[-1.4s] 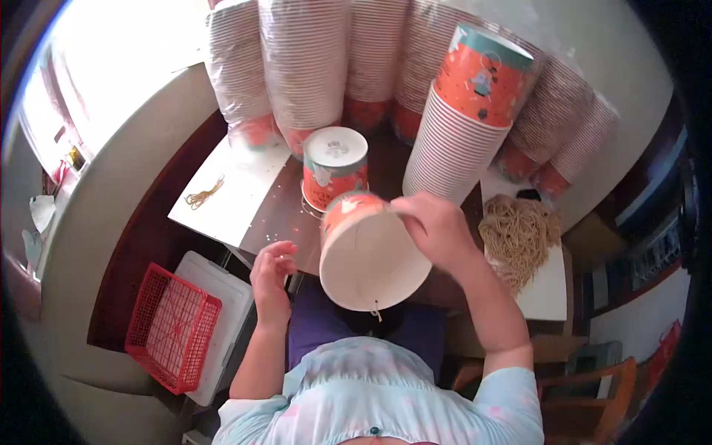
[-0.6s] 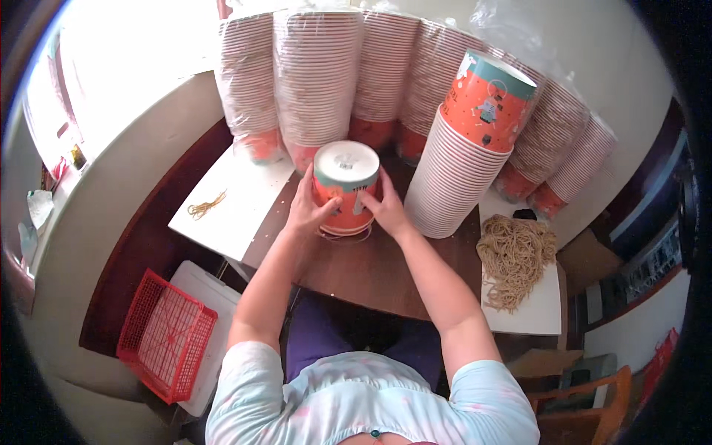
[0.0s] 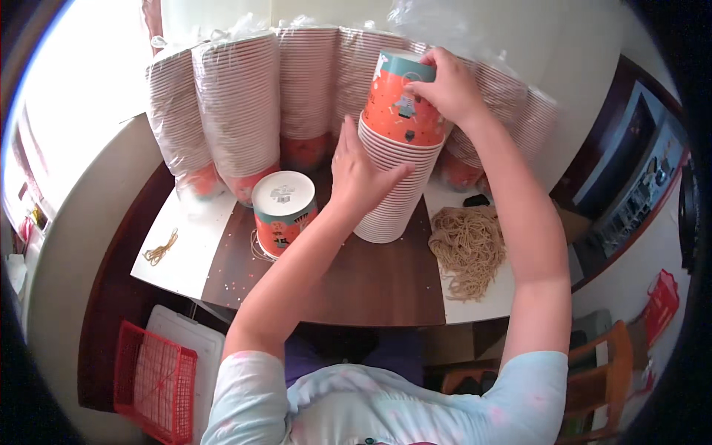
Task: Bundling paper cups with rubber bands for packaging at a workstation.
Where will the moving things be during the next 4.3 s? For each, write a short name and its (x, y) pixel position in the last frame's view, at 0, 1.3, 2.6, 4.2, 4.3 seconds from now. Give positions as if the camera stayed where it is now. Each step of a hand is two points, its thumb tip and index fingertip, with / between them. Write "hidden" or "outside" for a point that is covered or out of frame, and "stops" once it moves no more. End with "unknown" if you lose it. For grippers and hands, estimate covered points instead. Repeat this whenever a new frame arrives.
orange and teal paper bucket: (406, 98) (354, 268) stops
piece of tan twine: hidden hidden (438, 217) (386, 321) (386, 323)
left hand: (406, 168)/(344, 119) (343, 313)/(351, 295) (436, 214)/(427, 215) (372, 315)/(379, 325) (375, 316)/(382, 329)
right hand: (410, 87)/(425, 63) (456, 301)/(454, 294) (437, 218)/(434, 218) (395, 320)/(396, 314) (396, 321)/(397, 316)

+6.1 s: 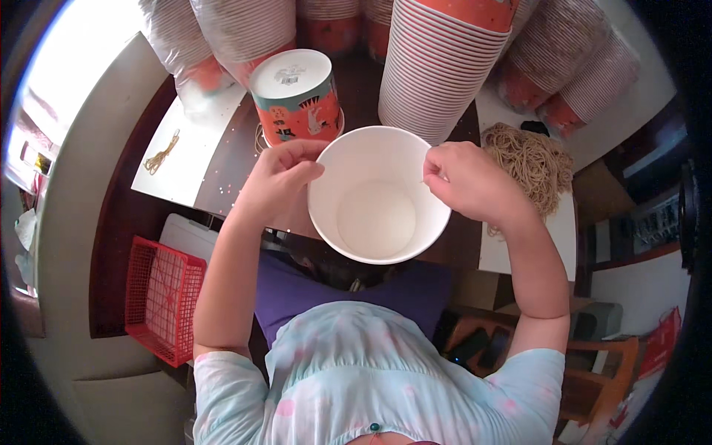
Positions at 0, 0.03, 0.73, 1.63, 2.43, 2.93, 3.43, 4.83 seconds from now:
orange and teal paper bucket: (378, 195) (378, 196) (375, 211) (410, 221) (420, 201) (421, 201) (426, 199) (392, 162)
piece of tan twine: (424, 181) (424, 182) (409, 152) (384, 155) (378, 182) (371, 181) (367, 184) (362, 220)
left hand: (319, 169)/(332, 147) (321, 167)/(333, 144) (365, 149)/(375, 139) (376, 175)/(367, 157) (352, 171)/(360, 173) (352, 176)/(360, 176) (358, 189)/(354, 184) (356, 225)/(360, 214)
right hand: (432, 180)/(438, 178) (432, 180)/(438, 179) (414, 169)/(417, 165) (397, 160)/(400, 153) (384, 181)/(390, 183) (377, 179)/(385, 180) (371, 195)/(375, 184) (376, 214)/(372, 205)

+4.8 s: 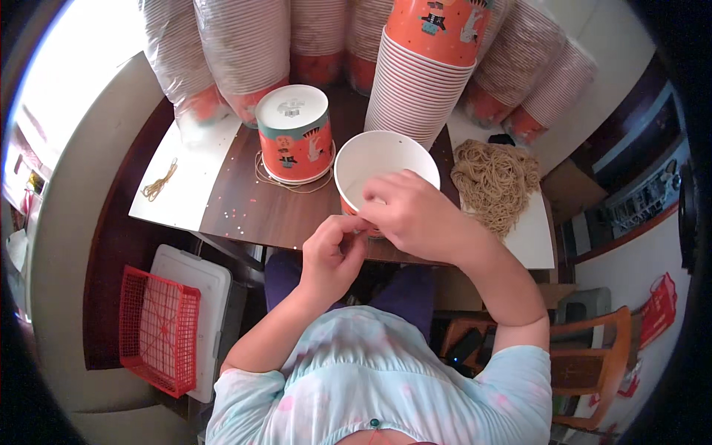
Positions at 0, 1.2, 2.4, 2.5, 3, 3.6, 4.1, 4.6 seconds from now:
orange and teal paper bucket: (385, 178) (383, 180) (360, 173) (360, 177) (367, 180) (362, 175) (349, 165) (363, 168)
piece of tan twine: (365, 227) (369, 229) (344, 231) (344, 231) (352, 228) (357, 225) (363, 220) (376, 232)
left hand: (358, 233)/(362, 223) (366, 243)/(361, 233) (338, 234)/(324, 237) (335, 232)/(322, 234) (345, 240)/(342, 228) (347, 238)/(344, 229) (354, 232)/(353, 229) (376, 254)/(375, 253)
right hand: (377, 220)/(374, 213) (387, 236)/(376, 221) (356, 228)/(338, 223) (356, 227)/(337, 221) (362, 225)/(344, 219) (368, 221)/(355, 222) (376, 215)/(375, 214) (371, 220)/(373, 212)

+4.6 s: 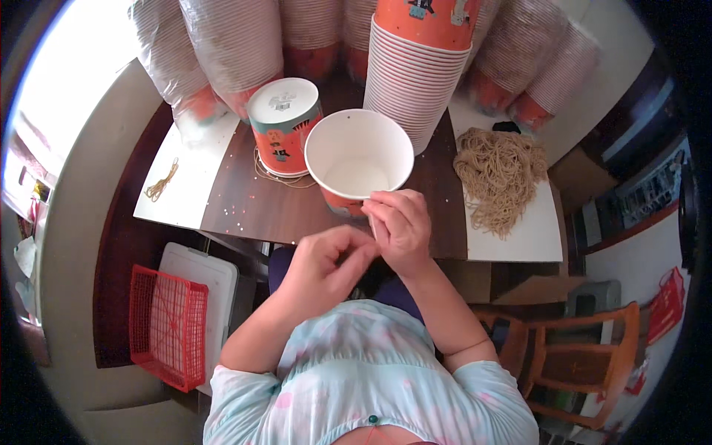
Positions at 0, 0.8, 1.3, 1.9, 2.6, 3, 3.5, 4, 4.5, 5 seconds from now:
orange and teal paper bucket: (358, 160) (399, 183) (396, 176) (396, 176) (396, 176) (396, 176) (401, 178) (406, 175) (398, 182) (404, 233)
piece of tan twine: (372, 226) (386, 216) (371, 196) (350, 212) (360, 224) (363, 170) (347, 174) (357, 187) (377, 224) (366, 228)
left hand: (370, 249)/(370, 247) (348, 205)/(348, 213) (351, 202)/(362, 219) (344, 214)/(346, 226) (358, 238)/(354, 234) (328, 184)/(327, 170) (334, 178)/(336, 170) (353, 197)/(346, 194) (358, 211)/(366, 210) (347, 230)/(350, 224)
right hand: (369, 213)/(370, 205) (410, 220)/(408, 146) (390, 178)/(389, 183) (360, 222)/(347, 203) (369, 231)/(371, 224) (366, 172)/(367, 174) (356, 172)/(354, 173) (366, 194)/(360, 181) (404, 230)/(402, 221) (389, 239)/(393, 234)

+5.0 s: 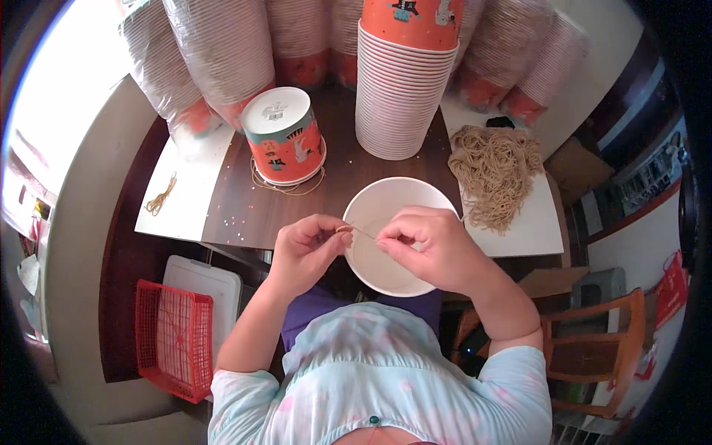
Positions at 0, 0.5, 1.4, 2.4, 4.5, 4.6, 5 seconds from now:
orange and teal paper bucket: (398, 235) (422, 210) (381, 179) (321, 181) (327, 187) stops
piece of tan twine: (363, 233) (368, 205) (364, 217) (323, 225) (311, 207) (307, 207) (303, 199)
left hand: (344, 235)/(347, 230) (356, 215)/(358, 210) (365, 235)/(366, 230) (332, 237)/(328, 237) (314, 242)/(309, 248) (306, 240)/(304, 248) (287, 226)/(288, 230)
right hand: (386, 242)/(389, 236) (389, 251)/(382, 187) (385, 226)/(381, 218) (353, 229)/(341, 230) (334, 246)/(339, 241) (335, 245)/(340, 241) (350, 238)/(346, 204)

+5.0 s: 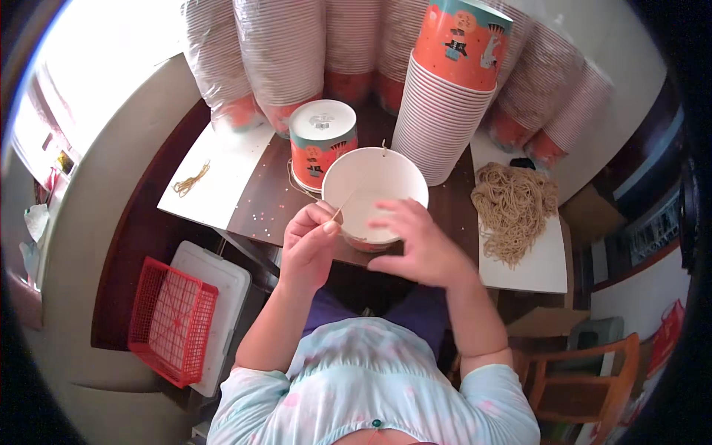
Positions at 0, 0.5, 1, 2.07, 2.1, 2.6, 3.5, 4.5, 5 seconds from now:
orange and teal paper bucket: (374, 198) (331, 190) (327, 130) (326, 138) stops
orange and teal paper bucket: (462, 44) (462, 44) (462, 44) hidden hidden (405, 191) (418, 200) stops
piece of tan twine: (344, 205) (394, 244) (332, 200) (327, 198) (327, 198) (327, 198) (327, 198) (327, 198) hidden
piece of tan twine: hidden hidden hidden hidden hidden hidden (503, 236) (453, 183) (435, 155)
left hand: (327, 226)/(326, 230) (266, 210)/(286, 183) (318, 149)/(292, 116) (431, 439)/(514, 428) (429, 424)/(513, 415) outside/(520, 406) (390, 336)/(414, 322) (444, 169)/(446, 190) (433, 161)/(427, 165)
right hand: (378, 248)/(380, 217) (405, 212)/(383, 177) (356, 164)/(365, 127) unknown

